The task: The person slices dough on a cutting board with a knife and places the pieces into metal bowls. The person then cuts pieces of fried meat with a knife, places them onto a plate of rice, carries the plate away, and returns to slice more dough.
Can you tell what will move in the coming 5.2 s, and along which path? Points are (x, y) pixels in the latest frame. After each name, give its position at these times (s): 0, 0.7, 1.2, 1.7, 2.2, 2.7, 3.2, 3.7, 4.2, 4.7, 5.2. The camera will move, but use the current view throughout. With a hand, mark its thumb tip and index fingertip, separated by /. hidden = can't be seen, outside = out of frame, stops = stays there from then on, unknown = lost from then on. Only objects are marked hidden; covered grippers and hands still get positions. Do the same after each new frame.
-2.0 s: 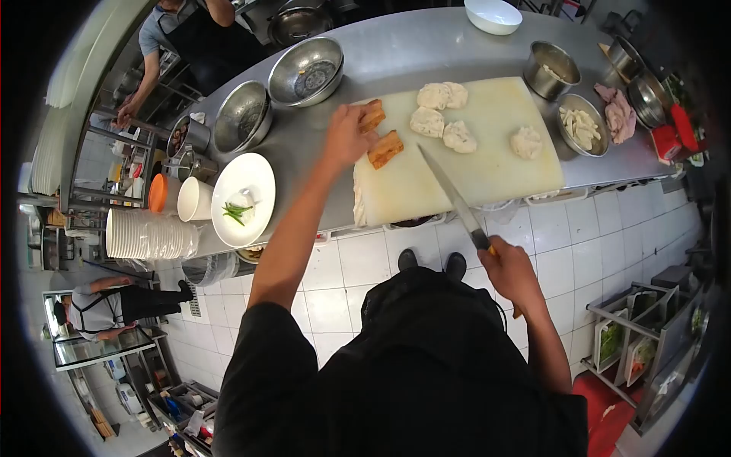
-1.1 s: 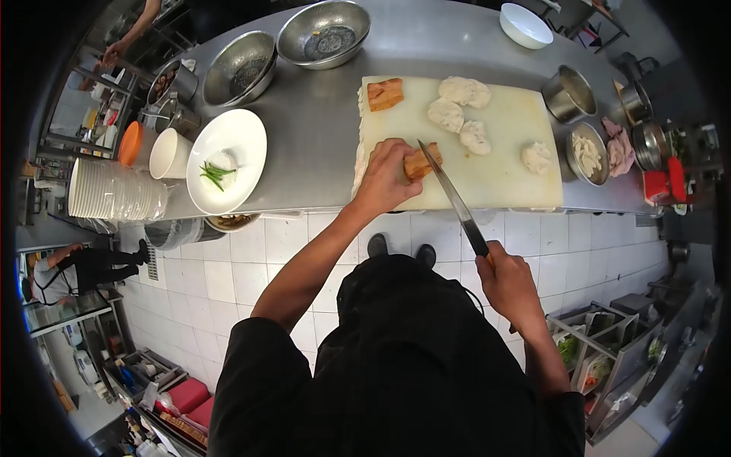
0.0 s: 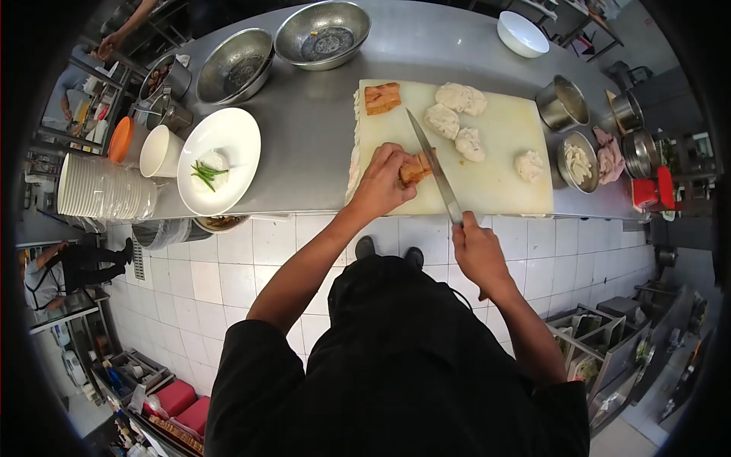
long knife with orange handle: (447, 193) (431, 202) (472, 208) (473, 220) (460, 196) (455, 236) (443, 208) (445, 225) (412, 189) (428, 223) (415, 193)
piece of fried meat: (417, 168) (418, 166) (426, 165) (424, 162) (431, 158) stops
piece of fried meat: (383, 98) (383, 98) (383, 98) (383, 98) (383, 98) (382, 96) (405, 177) (398, 180) stops
left hand: (410, 185)/(409, 162) (406, 186)/(404, 168) (427, 179)/(425, 153) (425, 175)/(423, 158) (411, 145)/(410, 114) (383, 116)/(380, 84) (401, 200)/(393, 165) (394, 200)/(387, 175) (394, 198)/(388, 171) (388, 201)/(382, 175) (389, 205)/(381, 175)
right hand: (456, 228)/(464, 227) (443, 240)/(451, 236) (483, 244)/(489, 243) (490, 258)/(496, 256) (469, 238)/(476, 233) (477, 269)/(482, 266) (463, 254)/(468, 247) (470, 268)/(476, 265) (428, 216)/(435, 210) (454, 268)/(462, 266) (430, 230)/(436, 224)

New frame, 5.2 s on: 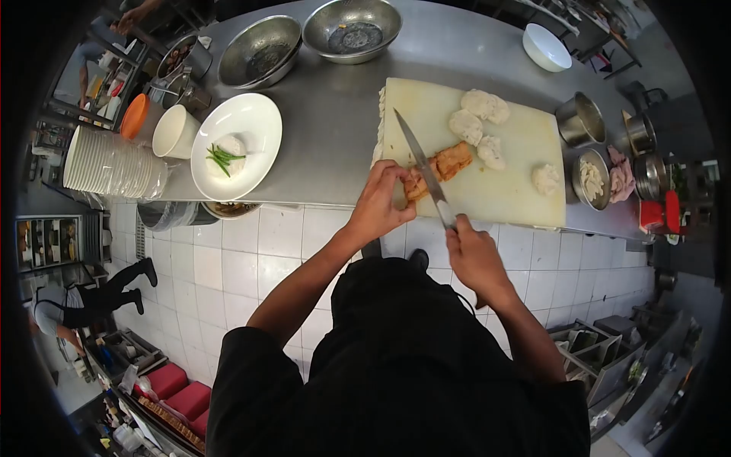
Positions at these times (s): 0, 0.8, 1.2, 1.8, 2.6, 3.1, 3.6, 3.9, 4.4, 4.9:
long knife with orange handle: (437, 195) (444, 191) (482, 181) (568, 155) (547, 138) stops
piece of fried meat: (455, 159) (455, 159) (455, 159) (455, 159) (465, 160) (432, 172) (457, 158) (469, 155) (467, 160) (449, 170)
piece of fried meat: (420, 179) (427, 179) (431, 176) (434, 179) (431, 177) (419, 180) (444, 162) (456, 158) (454, 159) (434, 167)
left hand: (410, 205)/(405, 175) (431, 193)/(427, 173) (431, 190)/(429, 163) (417, 188)/(405, 169) (428, 204)/(414, 161) (423, 202)/(407, 165) (445, 180)/(434, 148) (458, 176)/(447, 145) (452, 176)/(444, 138) (439, 188)/(420, 146)
right hand: (449, 233)/(455, 228) (458, 226)/(464, 223) (493, 225)/(499, 221) (568, 192)/(576, 179) (468, 184)/(460, 163) (444, 180)/(423, 162) (473, 167)/(450, 141) (483, 163)/(462, 141) (478, 161)/(454, 145) (459, 165)/(431, 146)

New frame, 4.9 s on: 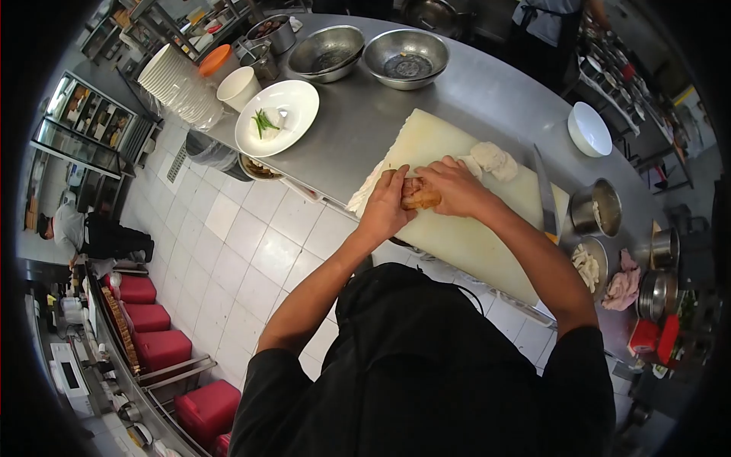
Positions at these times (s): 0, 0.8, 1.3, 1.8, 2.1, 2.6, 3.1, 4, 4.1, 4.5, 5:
piece of fried meat: (425, 198) (400, 167) (294, 113) (288, 114) (283, 111) (268, 109) (274, 113) (162, 229) (157, 241) (121, 327) (118, 369)
piece of fried meat: (411, 190) (383, 166) (282, 118) (280, 121) (276, 121) (269, 120) (275, 125) (168, 238) (164, 248) (126, 329) (122, 369)
white plate with rice and green beans: (276, 118) (276, 118) (276, 118) (276, 118) (276, 118) (276, 118) (276, 121) (167, 227) (161, 239) (123, 332) (120, 375)
left hand: (412, 212)/(407, 168) (388, 184)/(373, 155) (292, 130)/(273, 118) (296, 133)/(274, 123) (295, 134)/(282, 130) (279, 141)/(273, 135) (238, 236)/(233, 234) (249, 396)/(253, 401) (240, 398)/(245, 402) (265, 426)/(274, 427) (263, 376)/(268, 370)
right hand: (441, 200)/(420, 173) (410, 177)/(396, 151) (305, 117)/(288, 110) (302, 113)/(281, 111) (301, 108)/(288, 99) (320, 93)/(323, 80) (309, 115)/(310, 111) (189, 219)/(188, 204) (180, 228)/(179, 216) (126, 314)/(125, 312) (120, 361)/(121, 363)

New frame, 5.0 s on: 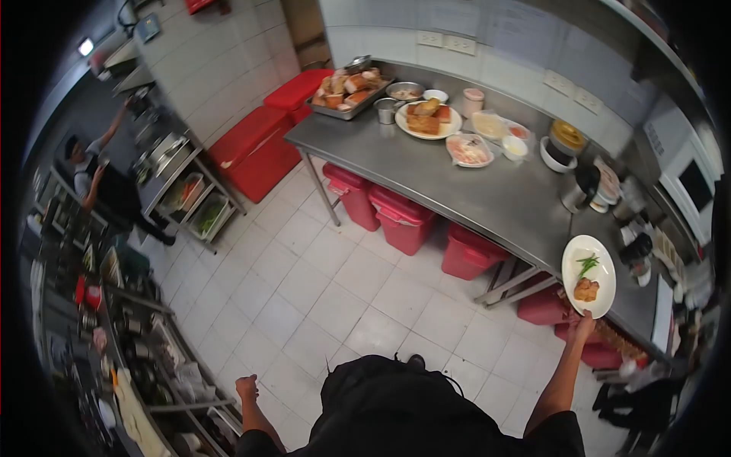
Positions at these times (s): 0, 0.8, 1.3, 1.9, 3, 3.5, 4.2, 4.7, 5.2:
piece of fried meat: (589, 289) (594, 252) hidden hidden hidden hidden hidden hidden hidden
piece of fried meat: (581, 292) (597, 258) hidden hidden hidden hidden hidden hidden hidden
white plate with rice and green beans: (588, 276) (597, 239) stops
pink cloth: hidden (100, 339) (100, 339) (100, 339) (98, 340) (101, 335) (68, 339) (121, 420) outside
left hand: (254, 375)/(252, 379) (258, 422)/(254, 427) (211, 451)/(215, 454) outside outside (131, 446)/(138, 449) (78, 358)/(81, 364) (110, 424)/(111, 422) outside
right hand: (584, 309)/(585, 301) (552, 277)/(557, 280) (291, 314)/(295, 312) (210, 338)/(207, 334) (97, 340)/(98, 339) (88, 328)/(89, 324) (48, 322)/(48, 329) (104, 405)/(104, 410) (113, 376)/(113, 380)

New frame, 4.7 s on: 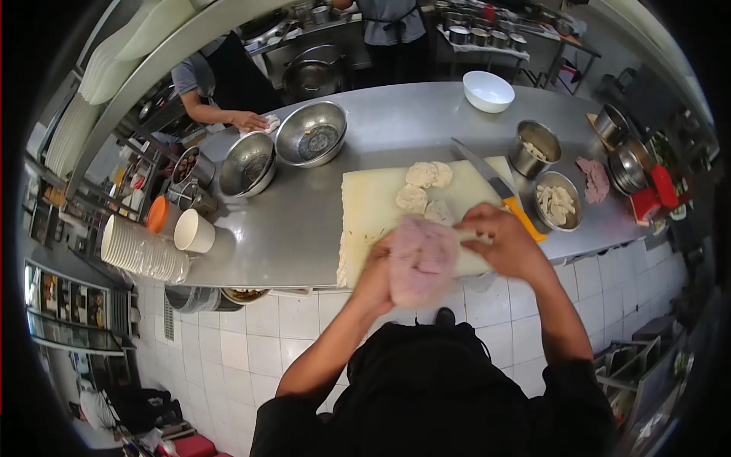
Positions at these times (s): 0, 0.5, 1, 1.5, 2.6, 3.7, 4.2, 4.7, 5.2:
long knife with orange handle: (503, 190) (503, 188) (502, 182) (493, 304) (411, 300) (220, 328) (191, 290) (208, 335) (253, 342)
pink cloth: (421, 262) (309, 224) (376, 212) (362, 218) (335, 249) (200, 386) (214, 433) (191, 378) (234, 334)
left hand: (413, 240)/(423, 229) (297, 213)/(301, 202) (383, 206)/(370, 186) (360, 211)/(355, 192) (323, 239)/(333, 230) (186, 386)/(189, 374) (198, 434)/(197, 423) (174, 384)/(178, 371) (219, 329)/(217, 322)
right hand: (475, 238)/(465, 225) (535, 238)/(530, 225) (526, 216)/(528, 207) (516, 335)/(512, 342) (425, 332)/(424, 339) (220, 346)/(226, 348) (188, 300)/(193, 294) (213, 352)/(205, 338) (270, 379)/(259, 359)

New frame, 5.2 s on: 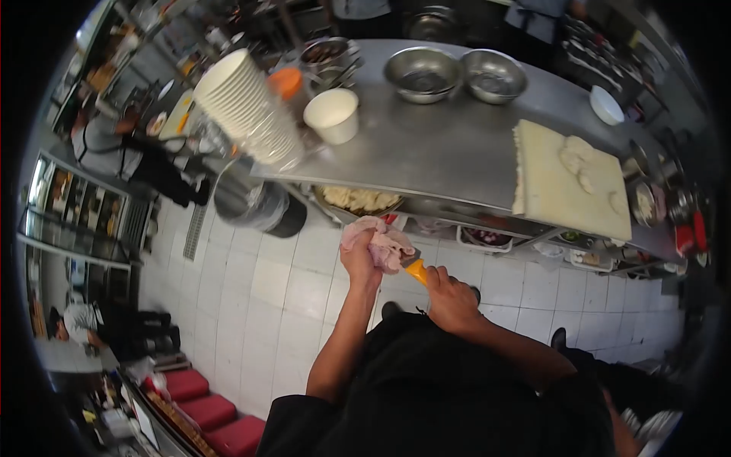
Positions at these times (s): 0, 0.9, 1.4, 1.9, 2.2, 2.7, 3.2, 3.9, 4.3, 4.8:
long knife with orange handle: (405, 257) (638, 238) (637, 267) (639, 258) (646, 250) (645, 248) (647, 246) (634, 237) (644, 237) (640, 241)
pink cloth: (378, 243) (436, 155) stops
left hand: (371, 232)/(367, 222) (588, 181)/(590, 164) (619, 215)/(630, 199) (620, 216)/(622, 202) (623, 212)/(624, 202) stops
right hand: (440, 301)/(434, 274) (630, 268)/(630, 260) (636, 284)/(632, 287) (639, 279)/(640, 274) (646, 276)/(647, 272) (650, 276)/(651, 272) (653, 274)/(654, 268) (638, 266)/(640, 262) (647, 264)/(649, 259) (646, 270)/(647, 267)

